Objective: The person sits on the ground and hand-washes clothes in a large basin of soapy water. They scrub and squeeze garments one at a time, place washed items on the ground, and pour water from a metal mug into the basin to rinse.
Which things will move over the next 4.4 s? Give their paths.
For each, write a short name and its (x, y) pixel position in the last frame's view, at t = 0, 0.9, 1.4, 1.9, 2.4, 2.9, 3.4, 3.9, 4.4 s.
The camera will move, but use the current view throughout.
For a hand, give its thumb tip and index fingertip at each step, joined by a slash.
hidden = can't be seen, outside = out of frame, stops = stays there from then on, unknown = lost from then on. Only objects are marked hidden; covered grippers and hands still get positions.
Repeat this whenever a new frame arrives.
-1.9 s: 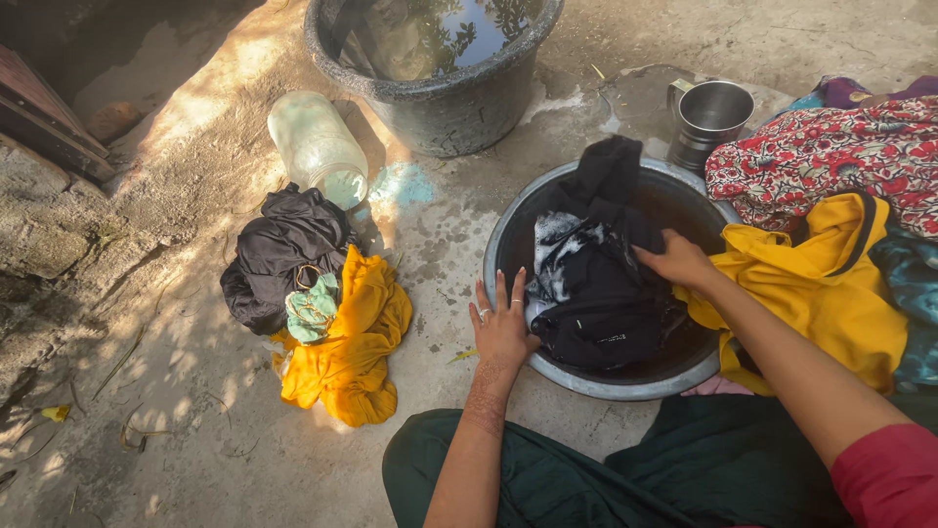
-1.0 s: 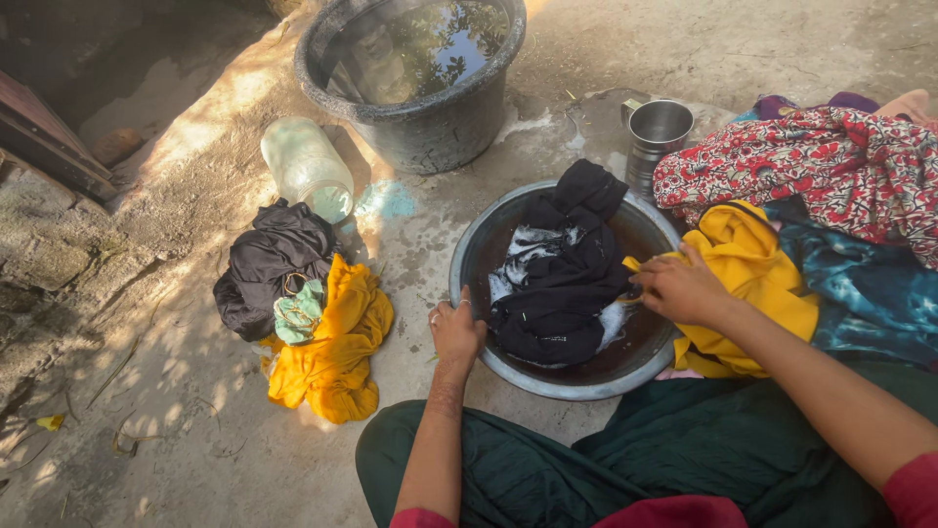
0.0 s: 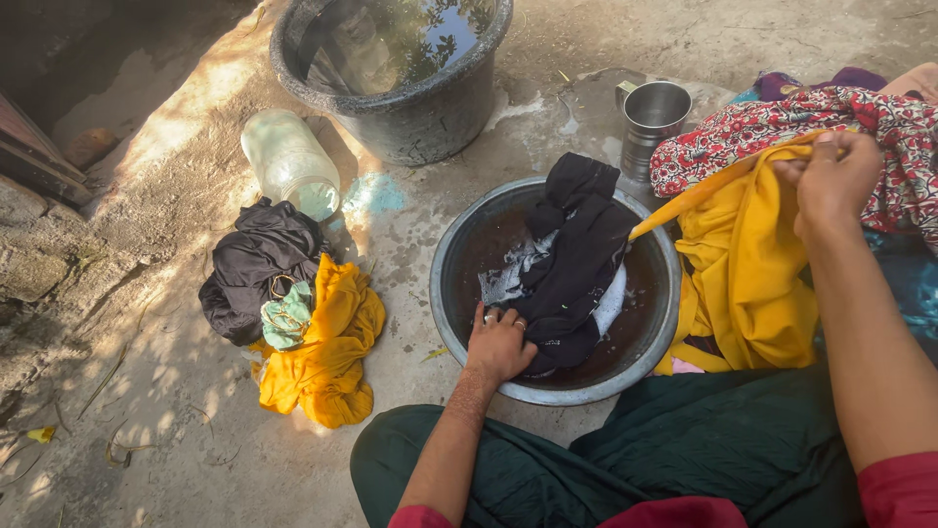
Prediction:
black garment: (569, 267) (541, 268) (540, 263) (557, 280) (564, 328) (553, 302) (564, 310) (570, 291) (557, 312)
yellow garment with straps: (744, 264) (725, 285) (722, 278) (729, 273) stops
left hand: (530, 346)/(521, 323) (553, 293)/(558, 256) (532, 292)/(541, 275) (514, 324)/(514, 290) (480, 260)/(480, 259) (484, 262)/(482, 266) (469, 260)/(484, 270) (491, 282)/(482, 274) (463, 255)/(477, 263)
right hand: (825, 136)/(827, 137) (631, 271)/(626, 263) (714, 190)/(735, 149) (563, 353)/(532, 301) (563, 298)/(569, 303) (537, 347)/(521, 310) (584, 242)/(574, 255) (520, 334)/(514, 285) (543, 254)/(556, 259)

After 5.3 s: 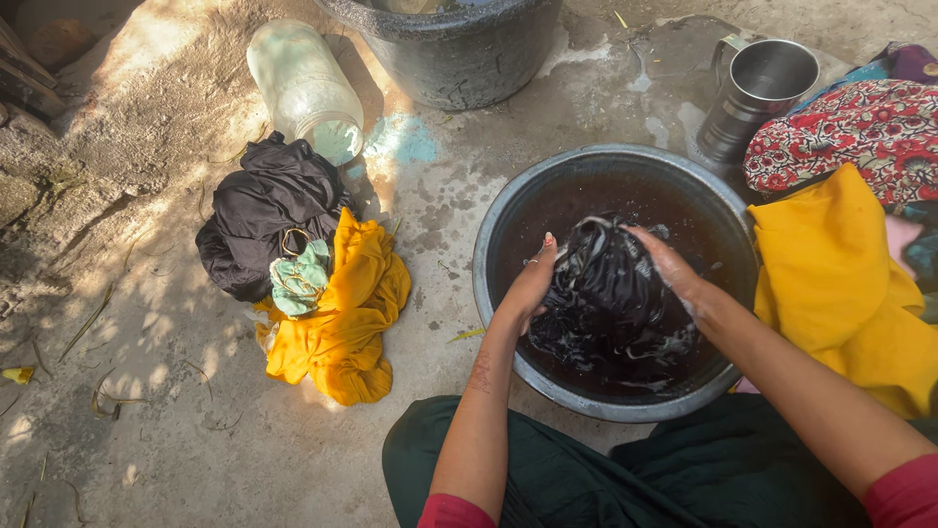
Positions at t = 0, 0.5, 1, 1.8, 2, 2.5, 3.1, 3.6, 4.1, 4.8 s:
black garment: (608, 296) (611, 281) (621, 355) (611, 327) (615, 325) (617, 278) (608, 305) (625, 279) (578, 291) (595, 285)
left hand: (549, 240)/(563, 263) (554, 257)/(537, 248) (536, 235)/(533, 242) (530, 232)/(530, 242) (523, 229)/(527, 245) (533, 234)/(537, 243) (557, 238)/(585, 251) (567, 236)/(560, 219) (567, 258)/(579, 264) (497, 205)/(521, 221)
right hand: (633, 227)/(612, 235) (597, 340)/(577, 295) (600, 328)/(601, 338) (579, 351)/(576, 337) (612, 296)/(630, 272) (585, 335)/(577, 284) (619, 242)/(610, 248) (638, 237)/(615, 234) (588, 281)/(592, 262) (591, 315)/(583, 266)

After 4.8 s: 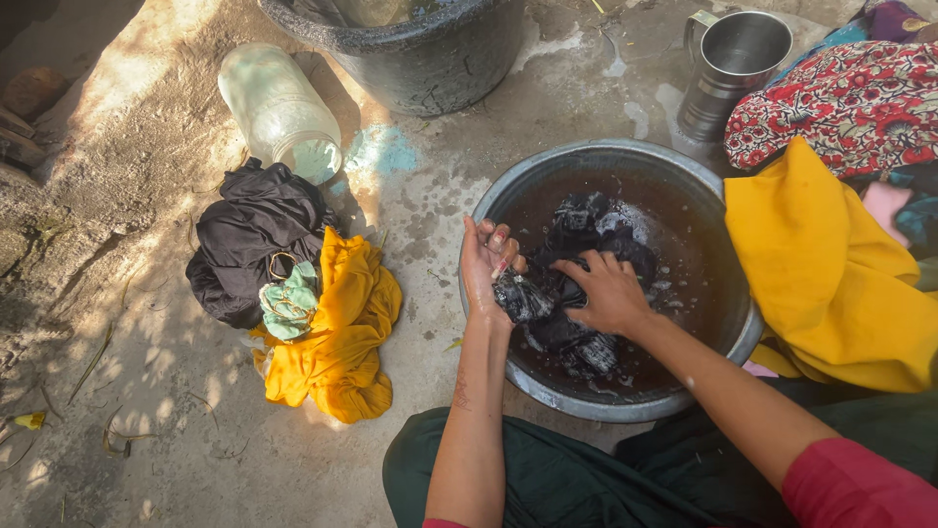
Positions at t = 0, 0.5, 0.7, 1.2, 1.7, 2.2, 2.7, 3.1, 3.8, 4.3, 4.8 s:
black garment: (575, 286) (590, 302) (581, 304) (592, 326) (599, 298) (578, 287) (588, 275) (618, 258) (603, 270) (577, 286) (590, 247)
left hand: (463, 218)/(489, 232) (518, 239)/(525, 237) (530, 242)/(516, 239) (515, 234)/(515, 237) (518, 241)/(510, 246) (529, 251)/(578, 249) (536, 257)/(529, 234) (663, 339)/(642, 257) (605, 254)/(600, 219) (543, 232)/(554, 225) (589, 254)/(596, 236)
right hand: (578, 314)/(564, 266) (607, 256)/(605, 239) (586, 286)/(575, 226) (599, 275)/(594, 293) (570, 335)/(548, 288) (564, 246)/(587, 221) (615, 200)/(614, 195) (637, 196)/(621, 187) (646, 235)/(633, 184) (568, 315)/(576, 304) (580, 237)/(574, 211)

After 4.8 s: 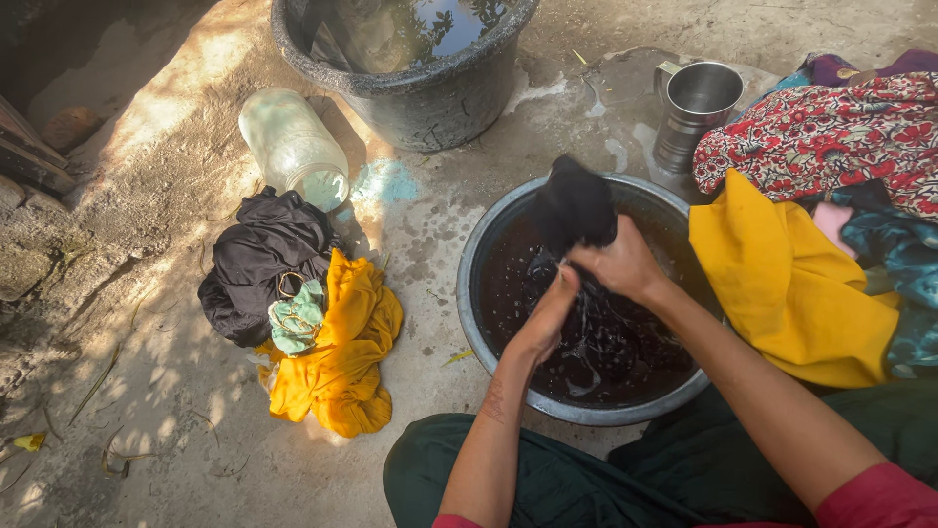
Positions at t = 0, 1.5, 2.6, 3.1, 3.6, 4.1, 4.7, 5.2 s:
black garment: (579, 264) (588, 299) (608, 308) (595, 295) (596, 327) (597, 301) (578, 302) (527, 311)
left hand: (578, 269)/(585, 256) (570, 270)/(614, 273) (597, 321)/(591, 296) (576, 298)/(554, 268) (556, 290)/(529, 282) (557, 326)/(554, 287) (528, 291)/(511, 277) (466, 289)/(446, 274)
right hand: (570, 253)/(564, 230) (580, 252)/(607, 227) (607, 256)/(599, 275) (580, 296)/(599, 236) (607, 301)/(630, 252) (601, 334)/(594, 297) (597, 296)/(584, 296) (541, 305)/(533, 308)

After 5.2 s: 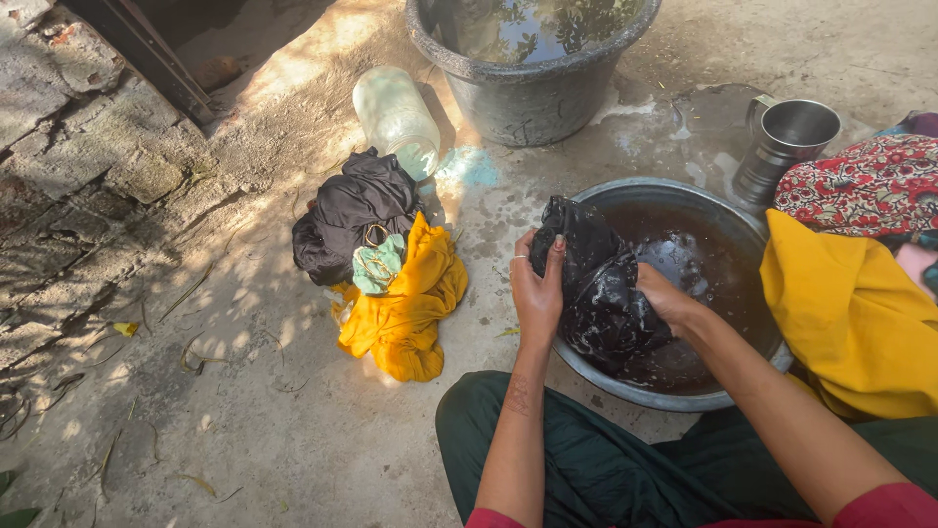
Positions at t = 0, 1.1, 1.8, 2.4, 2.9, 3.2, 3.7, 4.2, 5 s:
black garment: (598, 286) (424, 287) (415, 267) (423, 269) (417, 278) stops
steel mug: (784, 150) (784, 150) (784, 150) (784, 150) (784, 150) (784, 150) (766, 119) (601, 7) (559, 62)
left hand: (561, 241)/(540, 229) (383, 315)/(374, 319) (409, 271)/(376, 271) (458, 289)/(405, 287) (619, 244)/(606, 206) (718, 224)/(709, 184) (655, 179)/(649, 128) (582, 98)/(550, 55) (579, 94)/(545, 54)
right hand: (614, 281)/(603, 285) (437, 285)/(425, 253) (389, 218)/(371, 193) (461, 289)/(468, 293) (673, 222)/(694, 173) (784, 183)/(810, 132) (751, 129)/(782, 119) (610, 30)/(605, 19) (582, 71)/(572, 63)

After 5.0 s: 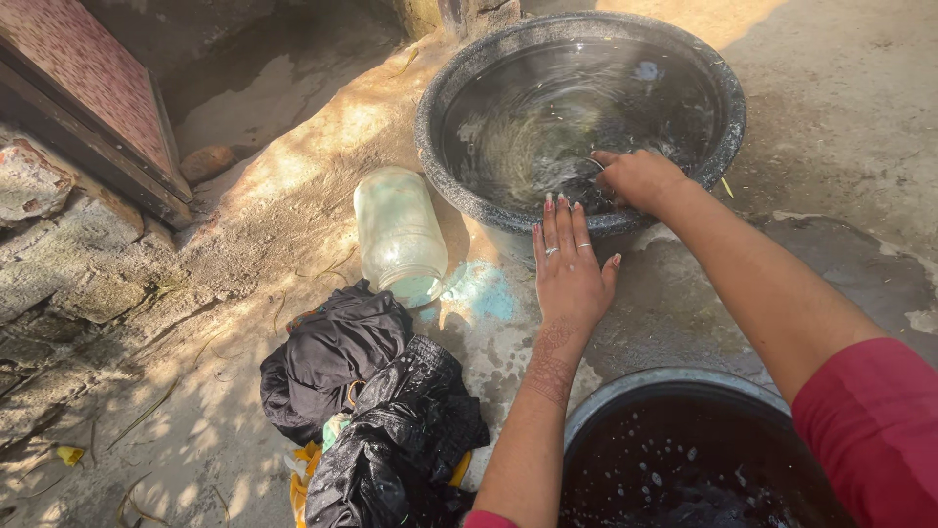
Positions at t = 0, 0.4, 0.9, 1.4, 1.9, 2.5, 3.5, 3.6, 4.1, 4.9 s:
steel mug: (594, 188) (622, 150) (710, 215) outside outside outside (772, 517) (766, 502) (750, 375) (605, 142)
left hand: (617, 257)/(574, 204) (628, 258)/(576, 200) (614, 280)/(591, 241) (647, 461)/(665, 441) (646, 484)/(667, 472) (644, 500)/(665, 502) (658, 475)/(648, 497) (663, 473)/(643, 484) (665, 382)/(649, 369) (588, 228)/(535, 188)
right hand: (621, 203)/(610, 190) (629, 171)/(651, 158) (746, 236)/(766, 216) outside outside outside outside outside (686, 376)/(695, 370) (596, 195)/(603, 186)

